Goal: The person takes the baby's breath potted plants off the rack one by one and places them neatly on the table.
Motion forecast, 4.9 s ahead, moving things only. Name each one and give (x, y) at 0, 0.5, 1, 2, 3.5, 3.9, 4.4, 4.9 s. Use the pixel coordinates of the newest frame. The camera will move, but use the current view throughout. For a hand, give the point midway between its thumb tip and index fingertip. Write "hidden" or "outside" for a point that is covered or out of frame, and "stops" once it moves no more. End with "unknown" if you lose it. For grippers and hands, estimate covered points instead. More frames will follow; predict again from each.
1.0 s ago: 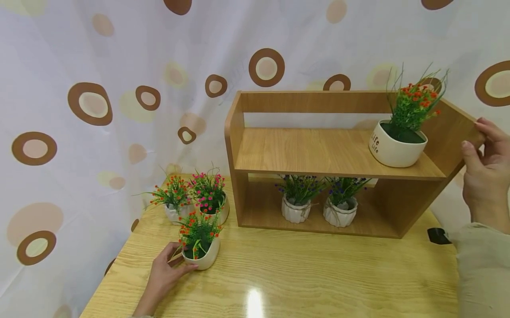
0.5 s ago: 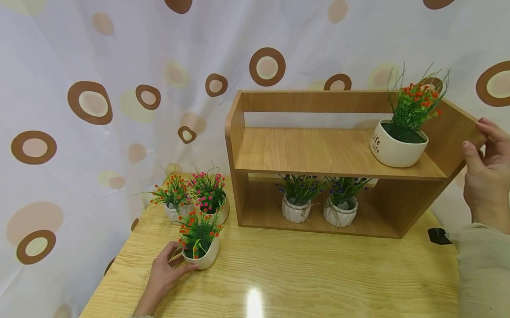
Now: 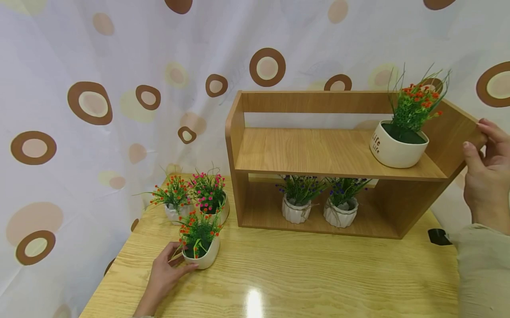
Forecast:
orange baby's breath plant in a smooth white pot with lettering: (402, 135) (402, 135) (402, 135) (402, 135) (398, 139) (398, 145) (394, 145) (389, 155)
left hand: (202, 251) (198, 248) (218, 231) (344, 154) (390, 153) (385, 158) (379, 159) (370, 171)

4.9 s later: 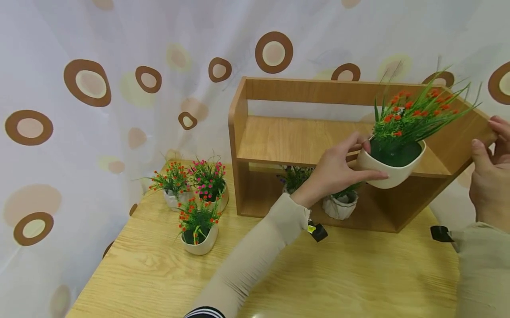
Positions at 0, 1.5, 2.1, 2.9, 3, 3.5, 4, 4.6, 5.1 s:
orange baby's breath plant in a smooth white pot with lettering: (395, 150) (297, 180) (247, 188) (179, 196) (169, 196) (145, 199) (140, 203) (149, 215) (157, 221)
left hand: (375, 166) (284, 191) (240, 207) (180, 207) (172, 207) (150, 212) (147, 216) (157, 231) (162, 235)

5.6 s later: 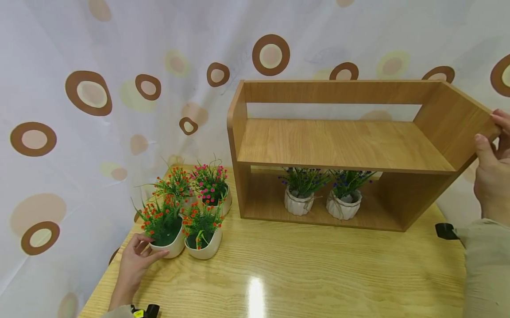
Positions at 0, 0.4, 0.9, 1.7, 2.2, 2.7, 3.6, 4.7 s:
left hand: (170, 243) (172, 243) (172, 243) (172, 242) (172, 242) (161, 235) (243, 214) (291, 196)

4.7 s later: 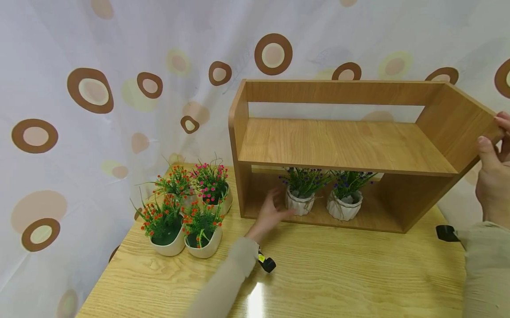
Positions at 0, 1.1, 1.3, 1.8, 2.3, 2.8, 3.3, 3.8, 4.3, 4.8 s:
purple baby's breath plant in a textured white pot: (301, 193) (301, 194) (302, 194) (302, 194) (301, 195) (300, 199) (295, 208) (287, 217) (279, 227) (271, 232)
left hand: (292, 196) (302, 192) (302, 191) (304, 193) (301, 195) (298, 200) (296, 206) (287, 217) (281, 226) (274, 231)

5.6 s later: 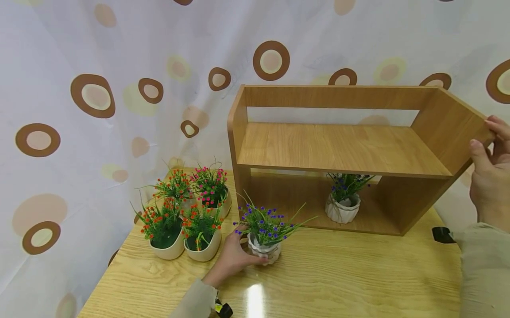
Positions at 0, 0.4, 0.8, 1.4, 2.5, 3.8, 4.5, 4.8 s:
left hand: (267, 237) (267, 238) (266, 239) (265, 240) (263, 240) (264, 201) (249, 133) (247, 122)

